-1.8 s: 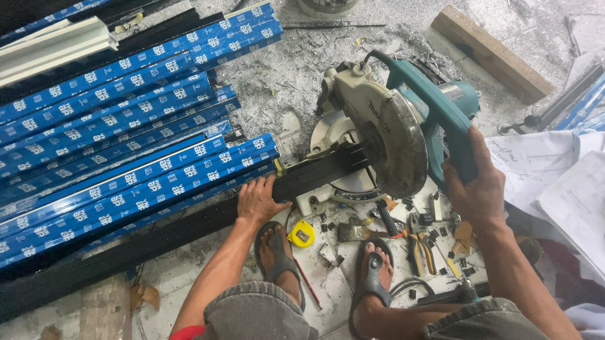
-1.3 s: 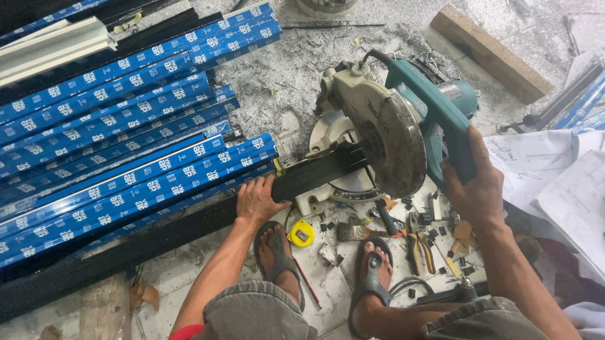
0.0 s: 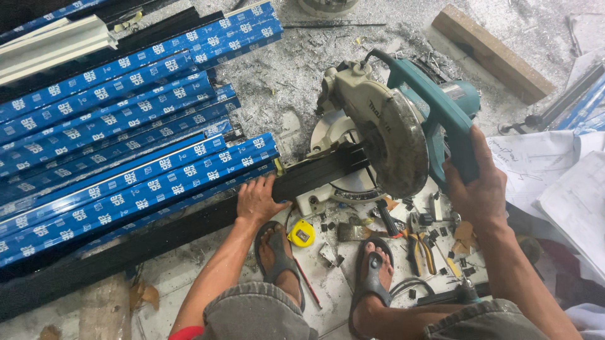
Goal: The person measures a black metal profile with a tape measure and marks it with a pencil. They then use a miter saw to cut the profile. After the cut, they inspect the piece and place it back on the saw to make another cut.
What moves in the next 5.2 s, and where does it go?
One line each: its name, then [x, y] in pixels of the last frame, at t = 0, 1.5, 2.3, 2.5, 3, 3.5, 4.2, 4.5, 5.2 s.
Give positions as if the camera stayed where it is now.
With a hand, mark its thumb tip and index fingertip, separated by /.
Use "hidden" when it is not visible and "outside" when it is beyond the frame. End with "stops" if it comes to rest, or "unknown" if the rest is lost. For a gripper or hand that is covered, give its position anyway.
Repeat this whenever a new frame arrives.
left hand: [291, 205]/[271, 175] [292, 204]/[273, 174] [294, 203]/[277, 172] [296, 203]/[277, 172] [299, 202]/[279, 172] stops

